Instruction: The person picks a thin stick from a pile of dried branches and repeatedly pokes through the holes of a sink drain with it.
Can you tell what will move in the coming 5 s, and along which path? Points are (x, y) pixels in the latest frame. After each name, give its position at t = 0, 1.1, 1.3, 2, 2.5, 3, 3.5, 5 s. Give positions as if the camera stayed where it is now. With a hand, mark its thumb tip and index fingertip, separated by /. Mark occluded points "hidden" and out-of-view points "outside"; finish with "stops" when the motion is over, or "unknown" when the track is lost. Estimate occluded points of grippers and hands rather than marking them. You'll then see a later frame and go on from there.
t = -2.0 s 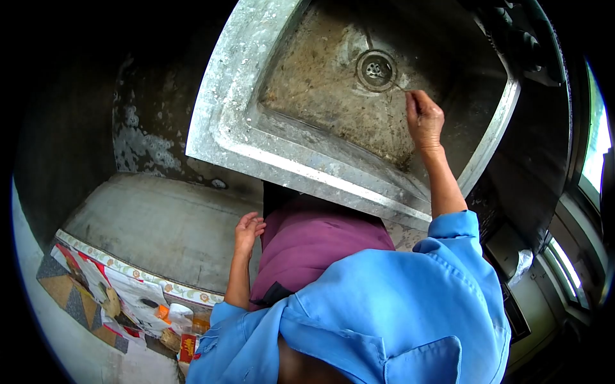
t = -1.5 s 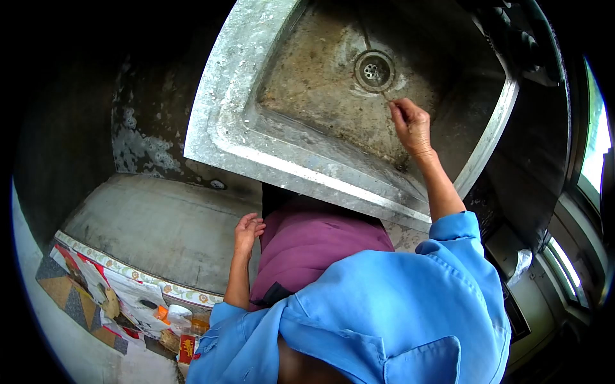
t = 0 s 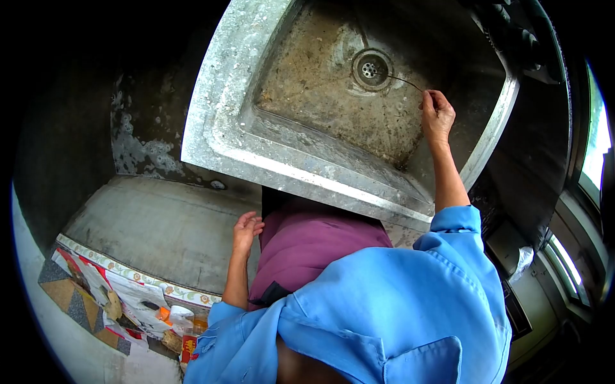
thin dried stick: (410, 84) (373, 68) (375, 69) (386, 72) (384, 69) (382, 68) (376, 75) (388, 63)
right hand: (426, 92)/(425, 94) (373, 70)/(375, 68) (375, 68)/(377, 69) (386, 72)/(388, 79) (386, 67)/(389, 74) (382, 75)/(387, 75) (375, 78)/(379, 78) (392, 66)/(395, 65)

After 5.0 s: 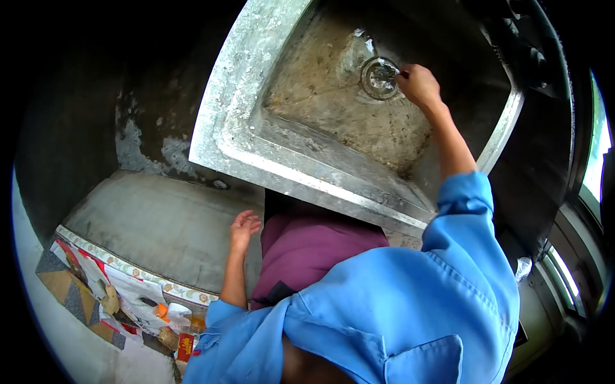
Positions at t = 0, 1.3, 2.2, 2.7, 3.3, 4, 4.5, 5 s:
thin dried stick: (397, 72) (417, 80) (445, 98) (411, 70) (412, 80) (417, 86) stops
right hand: (401, 75)/(403, 74) (431, 88)/(430, 90) (436, 94)/(437, 93) (427, 75)/(431, 77) (426, 84)/(427, 84) (428, 90)/(428, 91) stops

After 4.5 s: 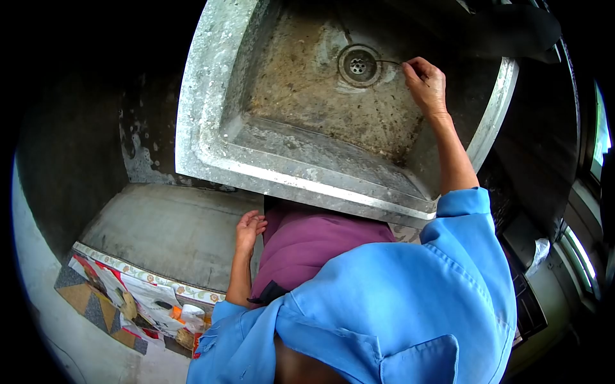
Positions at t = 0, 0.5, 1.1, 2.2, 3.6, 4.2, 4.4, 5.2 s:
thin dried stick: (392, 62) (391, 66) (388, 65) (380, 58) (383, 58) (388, 71) (389, 69) (394, 68)
right hand: (405, 65)/(407, 67) (402, 68)/(405, 71) (398, 68)/(402, 69) (389, 57)/(392, 59) (392, 60)/(397, 62) (396, 71)/(401, 72) (400, 72)/(404, 73) (407, 69)/(412, 70)

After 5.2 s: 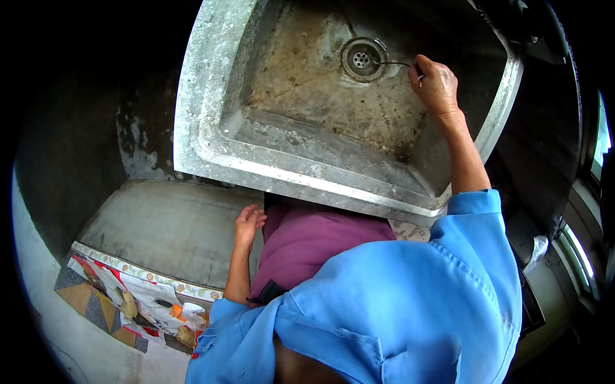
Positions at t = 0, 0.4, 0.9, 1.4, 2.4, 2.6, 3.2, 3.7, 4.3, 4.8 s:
thin dried stick: (400, 63) (398, 60) (392, 47) (392, 65) (371, 57) (396, 39) (137, 166) (127, 195) (149, 134) (183, 112)
left hand: (255, 212)/(256, 205) (254, 210)/(257, 204) (256, 209)/(258, 203) (252, 211)/(254, 204) (208, 212)/(212, 206) (206, 204)/(209, 198) (190, 200)/(192, 189) (126, 200)/(138, 192) (147, 131)/(153, 129) (184, 111)/(191, 110)
right hand: (413, 65)/(418, 65) (410, 59)/(415, 61) (405, 56)/(410, 55) (405, 61)/(409, 63) (379, 51)/(384, 56) (402, 36)/(406, 46) (134, 175)/(138, 172) (142, 219)/(132, 216) (157, 23)/(161, 19) (304, 47)/(311, 47)

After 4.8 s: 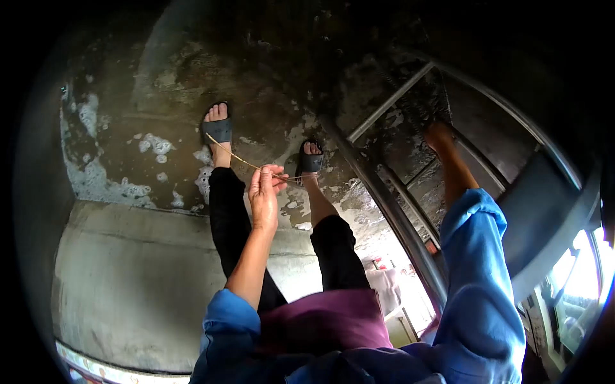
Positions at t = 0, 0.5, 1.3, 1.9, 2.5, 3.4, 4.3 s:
thin dried stick: (258, 168) (282, 144) (295, 131) (298, 135) (295, 132) (291, 129) (288, 125)
black corrugated drain hose: hidden (410, 102) (427, 123) (426, 139) (419, 130) (416, 135) (422, 124)
left hand: (265, 171)/(277, 169) (285, 146)/(297, 148) (298, 134)/(308, 138) (300, 137)/(310, 140) (298, 134)/(307, 136) (295, 131)/(304, 133) (293, 128)/(302, 130)
right hand: (428, 131)/(429, 129) (401, 98)/(410, 90) (416, 91)/(418, 95) (409, 110)/(413, 119) (412, 97)/(414, 111) (410, 116)/(414, 104) (416, 102)/(420, 95)

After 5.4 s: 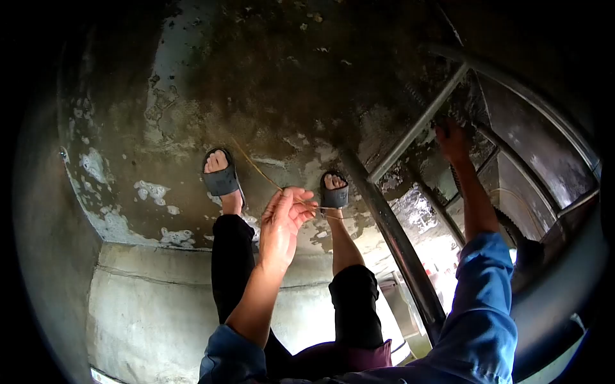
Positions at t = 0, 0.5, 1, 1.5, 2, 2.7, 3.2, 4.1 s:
thin dried stick: (282, 190) (280, 190) (271, 191) (268, 192) (272, 190) (276, 191) (280, 191) (282, 191)
black corrugated drain hose: (449, 149) (453, 162) (455, 154) (468, 157) (466, 158) (466, 166) (463, 168) (460, 163)
left hand: (287, 193)/(302, 193) (284, 193)/(300, 192) (273, 195)/(289, 193) stops
right hand: (437, 128)/(445, 118) (438, 145)/(445, 155) (440, 138)/(445, 145) (454, 132)/(457, 141) (451, 137)/(453, 147) (454, 143)/(452, 144) (446, 142)/(444, 146) (449, 142)/(458, 126)

